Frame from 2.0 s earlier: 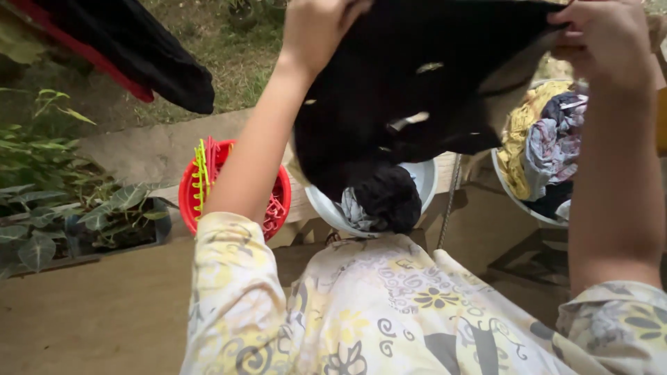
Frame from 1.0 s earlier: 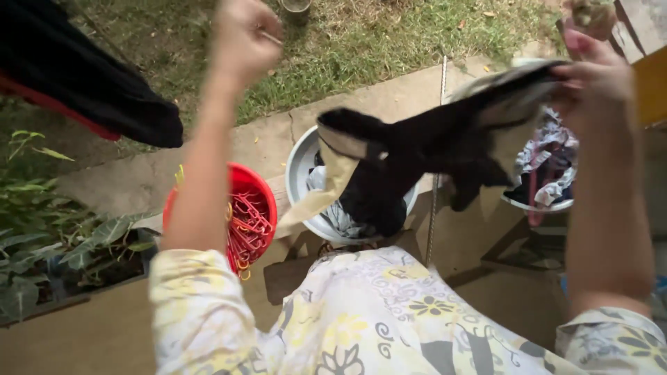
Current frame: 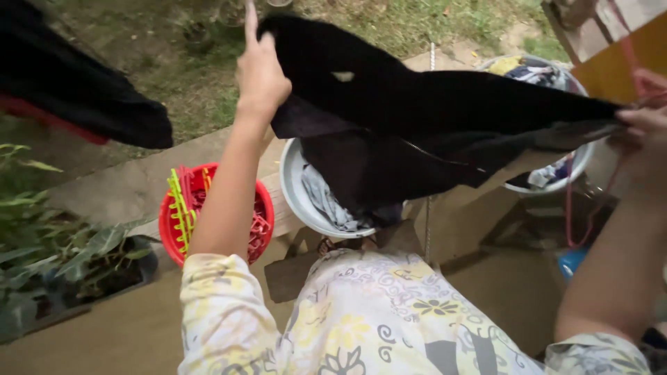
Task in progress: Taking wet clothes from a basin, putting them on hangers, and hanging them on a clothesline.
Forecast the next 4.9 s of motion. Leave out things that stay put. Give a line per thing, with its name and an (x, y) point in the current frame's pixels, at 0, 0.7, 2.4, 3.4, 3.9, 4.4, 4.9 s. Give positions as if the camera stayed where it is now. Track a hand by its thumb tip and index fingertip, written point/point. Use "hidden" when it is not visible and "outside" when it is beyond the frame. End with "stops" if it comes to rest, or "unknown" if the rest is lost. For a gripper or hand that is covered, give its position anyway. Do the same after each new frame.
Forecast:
black and beige garment: (417, 125) (355, 130) (360, 133) (333, 150) (344, 132) (335, 172) (364, 144)
pink hanger: (610, 146) (441, 100) hidden (384, 176) (369, 171) (371, 186) (397, 131)
left hand: (278, 73)/(277, 49) (310, 104)/(313, 92) (338, 61)/(356, 72) (335, 78)/(347, 85) (304, 108)/(314, 114) (350, 91)/(340, 107) (318, 125)/(313, 79)
right hand: (645, 119)/(654, 86) (463, 28)/outside unknown

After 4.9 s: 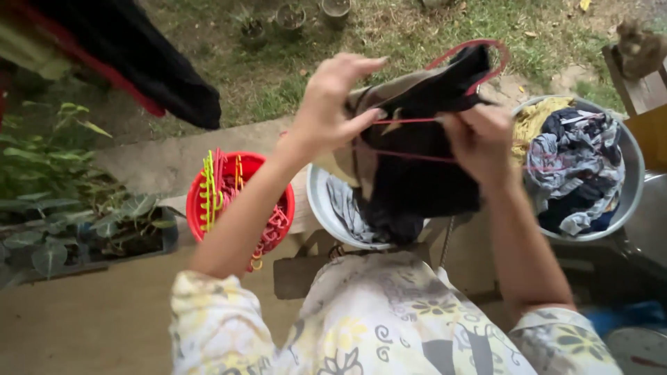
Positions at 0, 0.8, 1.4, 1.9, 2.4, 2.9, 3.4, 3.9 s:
black and beige garment: (417, 146) (465, 101) (432, 106) (403, 64) (436, 81) (494, 135) (462, 91) (409, 88)
pink hanger: (448, 141) (526, 108) (491, 95) (458, 115) (458, 82) (522, 104) (487, 58) (419, 43)
left hand: (378, 119)/(387, 74) (368, 29)/(382, 9) (322, 70)/(321, 63) (437, 183)/(425, 145) (509, 201)/(509, 172) (458, 119)/(461, 73) (431, 49)/(426, 38) (332, 69)/(331, 60)
right hand: (442, 117)/(462, 131) (582, 88)/(583, 90) (510, 66)/(518, 68) (497, 18)/(486, 28) (506, 2)/(500, 16) (514, 61)/(513, 63) (548, 80)/(595, 56) (550, 34)/(536, 16)

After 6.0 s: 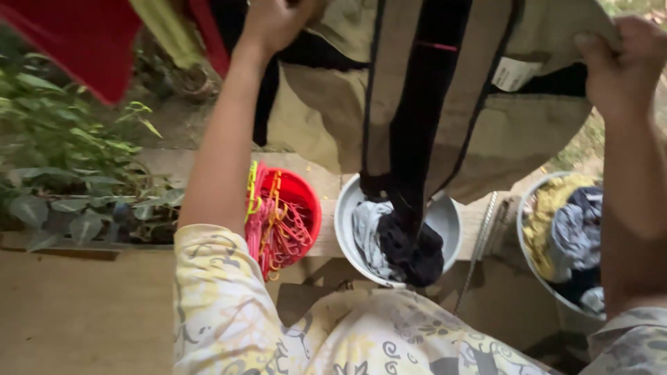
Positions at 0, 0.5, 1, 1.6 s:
black and beige garment: (422, 89) (431, 49) outside outside
pink hanger: (438, 46) outside outside hidden
right hand: (584, 53)/(590, 54) outside outside outside

